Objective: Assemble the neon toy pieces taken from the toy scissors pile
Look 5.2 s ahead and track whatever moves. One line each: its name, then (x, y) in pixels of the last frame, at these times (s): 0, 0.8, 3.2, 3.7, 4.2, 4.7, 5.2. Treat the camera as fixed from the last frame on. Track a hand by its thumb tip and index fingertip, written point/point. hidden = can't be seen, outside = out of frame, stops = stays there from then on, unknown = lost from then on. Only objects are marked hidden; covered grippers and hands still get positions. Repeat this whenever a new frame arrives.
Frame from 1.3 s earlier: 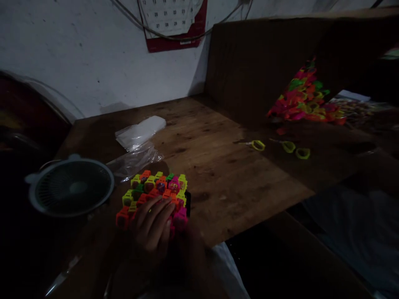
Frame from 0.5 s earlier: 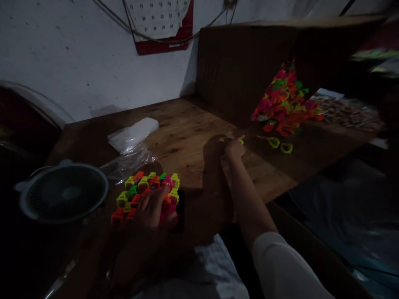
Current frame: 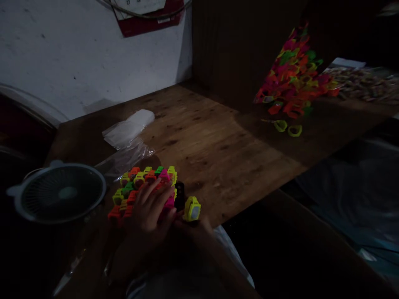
yellow toy watch: (281, 125) (281, 125) (281, 125) (281, 125) (205, 160) (206, 183) (206, 183)
orange toy watch: hidden hidden (283, 99) (251, 127) (222, 151) (209, 159) (206, 179)
right hand: (175, 223)/(177, 219) (198, 191)/(196, 184) (216, 164)/(214, 159) (257, 118)/(263, 116) (224, 162)/(218, 156) (223, 167)/(219, 165) (189, 188)/(187, 188)

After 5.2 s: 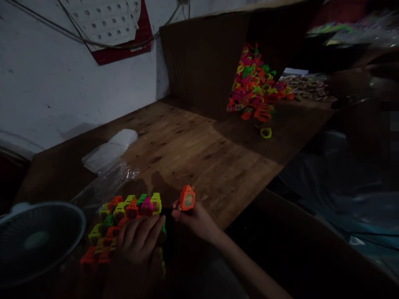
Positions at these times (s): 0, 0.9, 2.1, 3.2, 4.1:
yellow toy watch: (189, 201) (189, 201) (193, 214) (172, 212) (168, 215)
orange toy watch: (188, 198) (162, 210) (165, 213) (165, 213) hidden
left hand: (156, 242)/(163, 218) (152, 248)/(159, 225) (149, 243)/(164, 216) (147, 238)/(160, 216) (159, 217)/(165, 198)
right hand: (174, 210)/(173, 209) (161, 218)/(153, 218) (189, 215)/(186, 206) (174, 224)/(169, 219) (198, 138)/(202, 139)

